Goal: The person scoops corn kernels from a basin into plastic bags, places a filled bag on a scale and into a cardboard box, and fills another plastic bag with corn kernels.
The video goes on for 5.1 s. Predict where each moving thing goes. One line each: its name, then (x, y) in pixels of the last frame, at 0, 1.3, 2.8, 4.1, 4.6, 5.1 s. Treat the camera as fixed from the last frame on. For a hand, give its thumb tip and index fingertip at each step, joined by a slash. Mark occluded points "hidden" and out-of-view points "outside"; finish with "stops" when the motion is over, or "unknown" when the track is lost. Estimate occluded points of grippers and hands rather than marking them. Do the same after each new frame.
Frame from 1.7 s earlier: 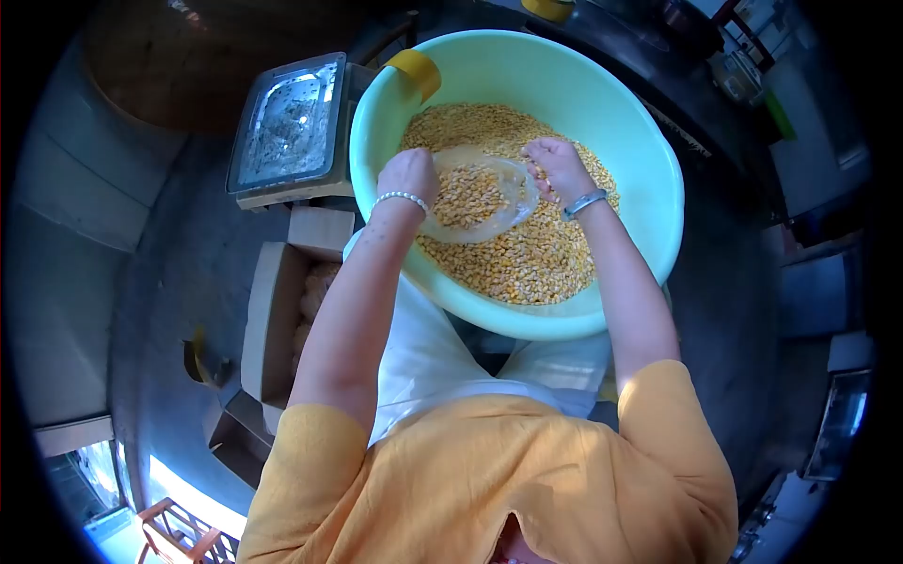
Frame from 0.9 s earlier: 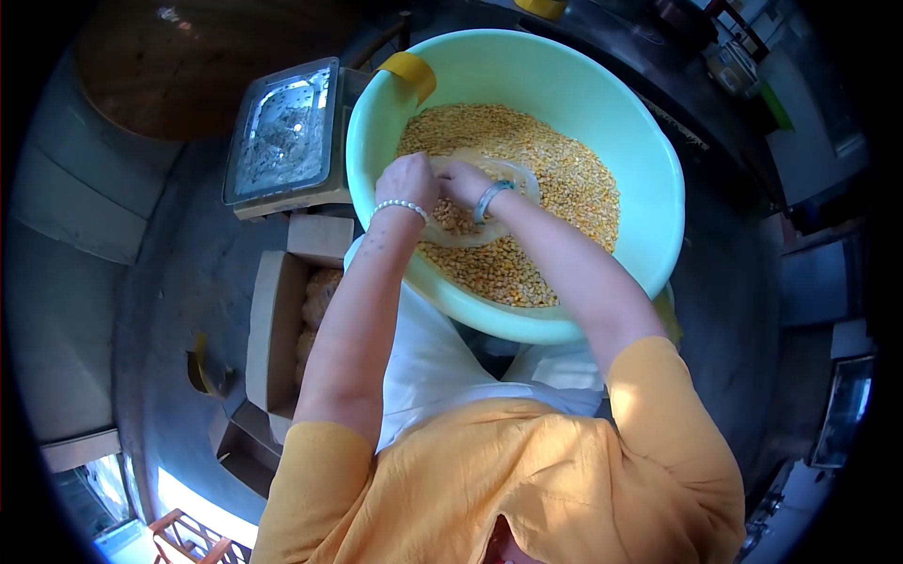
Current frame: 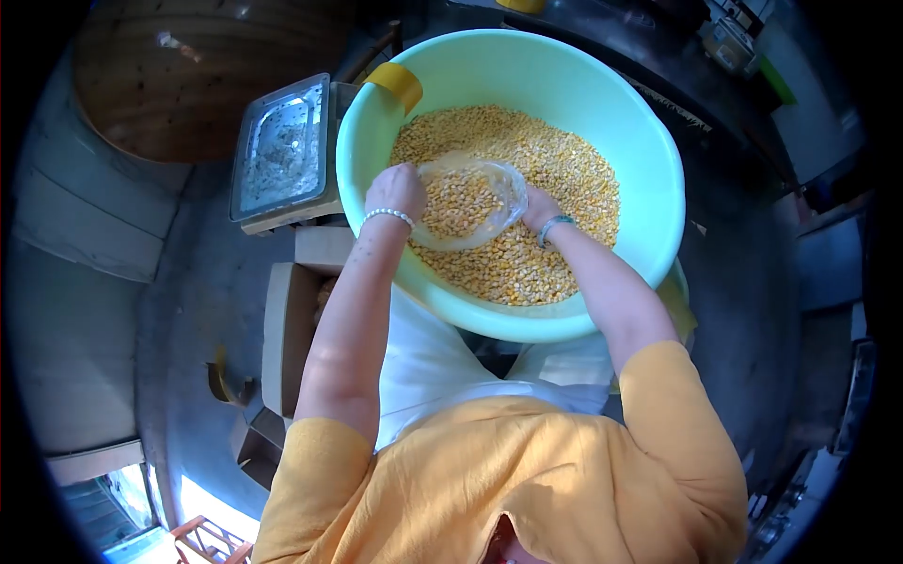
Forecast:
clear plastic bag of corn kernels: (466, 202) (463, 202) (467, 202) (467, 204) (465, 204) (447, 216)
right hand: (514, 202)/(517, 196) (531, 156)/(534, 169) (535, 162)/(524, 161) (506, 211)/(519, 217) (540, 164)/(542, 178) (434, 175)/(441, 178)

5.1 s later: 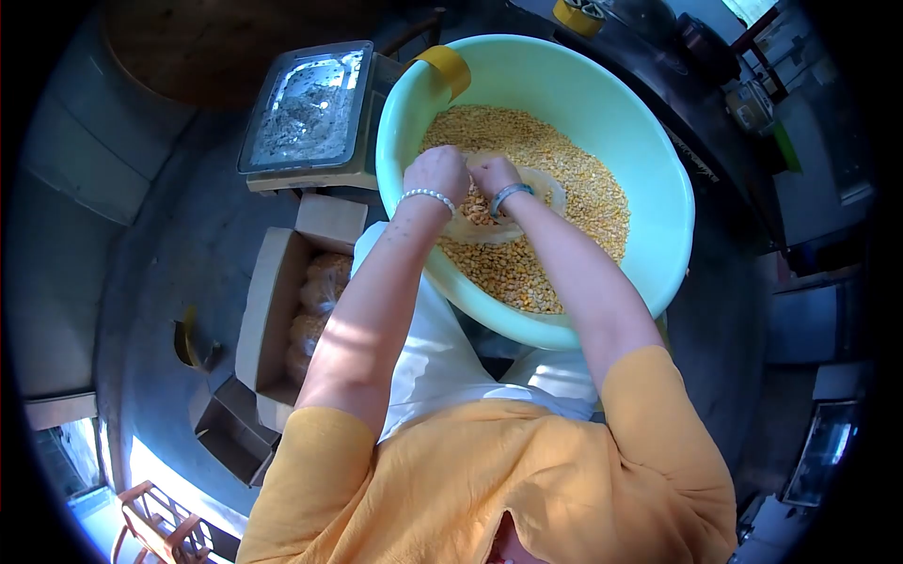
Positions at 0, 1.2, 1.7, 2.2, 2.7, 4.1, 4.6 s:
clear plastic bag of corn kernels: (483, 211) (500, 209) (499, 209) (499, 209) (493, 206) (503, 207) (505, 210)
left hand: (458, 161)/(451, 169) (464, 172)/(450, 172) (465, 172)/(451, 174) (464, 170)/(451, 175) (462, 171)/(451, 174) (440, 183)/(443, 178) (461, 188)/(452, 175)
right hand: (469, 168)/(472, 172) (543, 217)/(544, 213) (529, 218)/(535, 221) (530, 213)/(539, 220) (522, 156)/(523, 180) (560, 209)/(562, 200) (527, 218)/(537, 223)

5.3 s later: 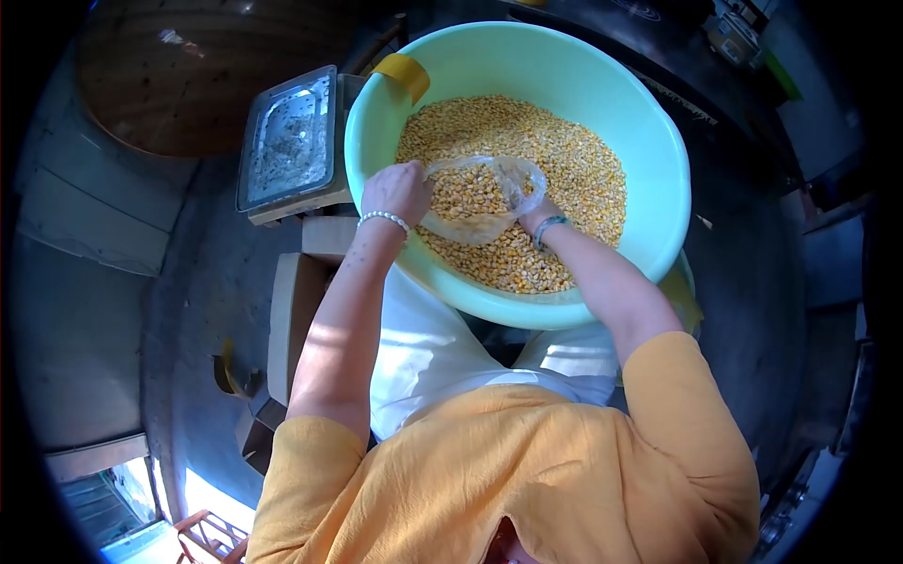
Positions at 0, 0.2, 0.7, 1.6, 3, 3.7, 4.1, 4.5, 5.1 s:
clear plastic bag of corn kernels: (476, 197) (475, 198) (475, 199) (475, 199) (465, 201) (466, 200) (467, 199) (462, 204) (454, 211)
right hand: (509, 200)/(520, 205) (511, 201)/(520, 205) (509, 201)/(517, 203) (536, 132)/(535, 155) (497, 168)/(488, 164) (513, 197)/(517, 198) (518, 197)/(522, 203) (523, 187)/(533, 194) (443, 181)/(451, 192)

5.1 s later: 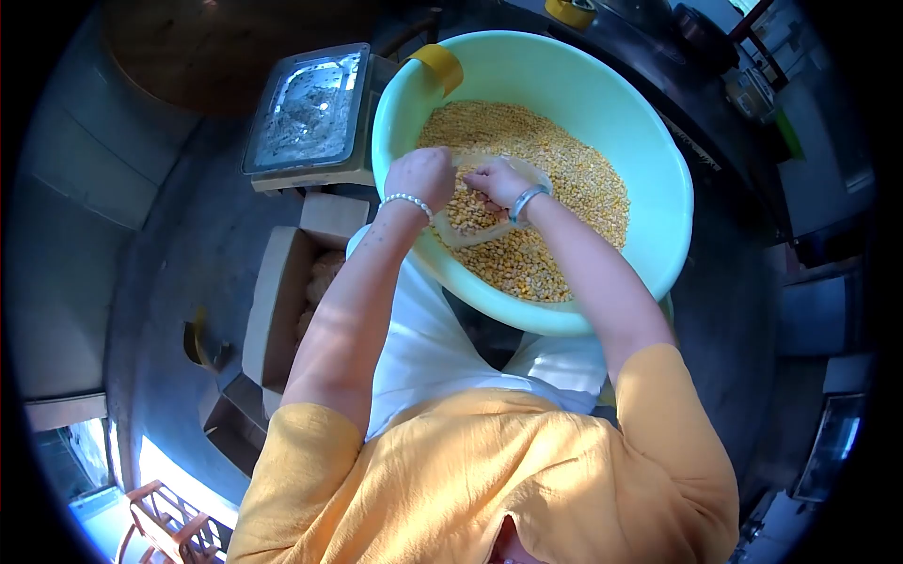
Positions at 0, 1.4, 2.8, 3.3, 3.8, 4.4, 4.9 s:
clear plastic bag of corn kernels: (476, 209) (493, 193) (494, 197) (489, 196) (474, 208) (488, 190) (494, 197)
right hand: (467, 178)/(473, 190) (529, 199)/(529, 201) (535, 202)/(544, 206) (545, 147)/(548, 166) (456, 165)/(467, 171) (478, 245)/(459, 235) (573, 161)/(567, 162)

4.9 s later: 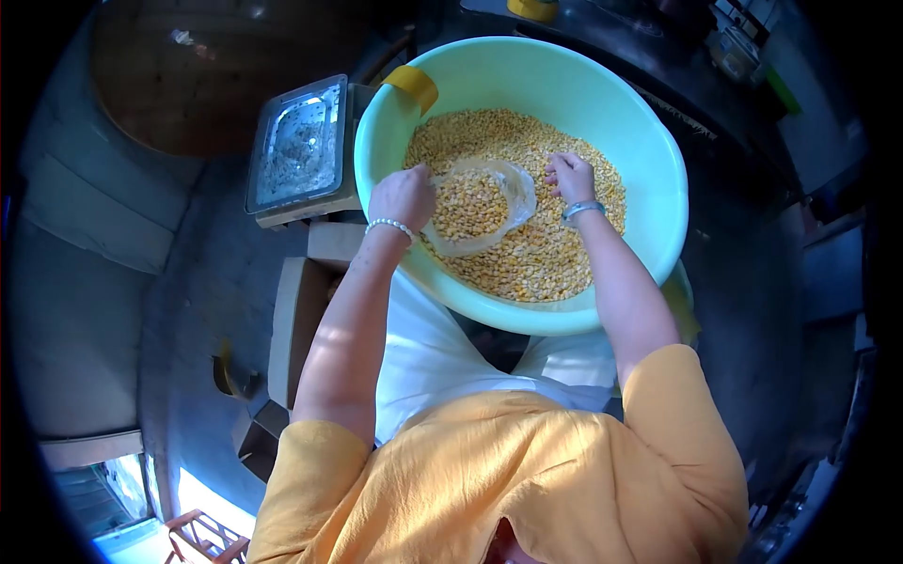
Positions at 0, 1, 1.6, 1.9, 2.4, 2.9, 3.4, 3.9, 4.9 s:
clear plastic bag of corn kernels: (476, 206) (474, 212) (476, 212) (475, 215) (466, 207) (480, 229) (484, 221) stops
left hand: (427, 183)/(422, 186) (428, 189)/(422, 182) (424, 188)/(421, 182) (426, 182)/(424, 173) (412, 129)/(413, 130) (431, 216)/(424, 200) (443, 206)/(432, 200) (437, 204)/(431, 204) (445, 185)/(433, 213)
right hand: (554, 157)/(549, 159) (520, 191)/(525, 191) (535, 201)/(538, 204) (536, 185)/(535, 194) (537, 149)/(537, 165) (541, 206)/(543, 219) (527, 232)/(536, 233) (524, 244)/(529, 241) (523, 242)/(536, 241)

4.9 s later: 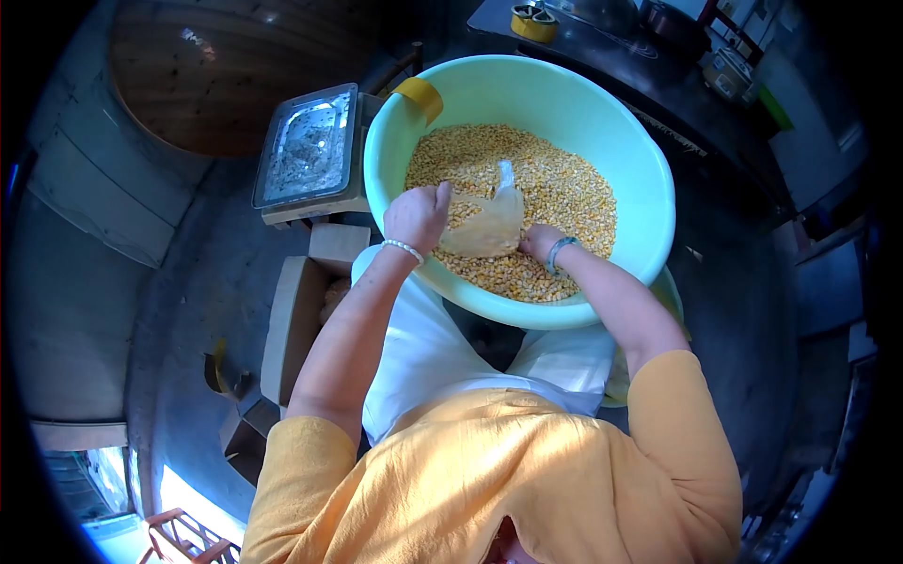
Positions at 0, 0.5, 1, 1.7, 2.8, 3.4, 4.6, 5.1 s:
clear plastic bag of corn kernels: (483, 220) (473, 222) (458, 236) (469, 228) (464, 223) (393, 153) (284, 119) (278, 144)
left hand: (449, 184)/(436, 211) (441, 189)/(443, 191) (434, 190)/(439, 180) (438, 196)/(435, 179) (446, 186)/(435, 199) (382, 103)/(396, 115) (281, 132)/(274, 114) (360, 208)/(356, 181)
right hand: (518, 247)/(530, 247) (530, 222)/(539, 227) (435, 214)/(438, 210) (460, 201)/(460, 199) (503, 191)/(506, 184) (486, 54)/(474, 49) (325, 94)/(323, 86) (469, 188)/(457, 184)

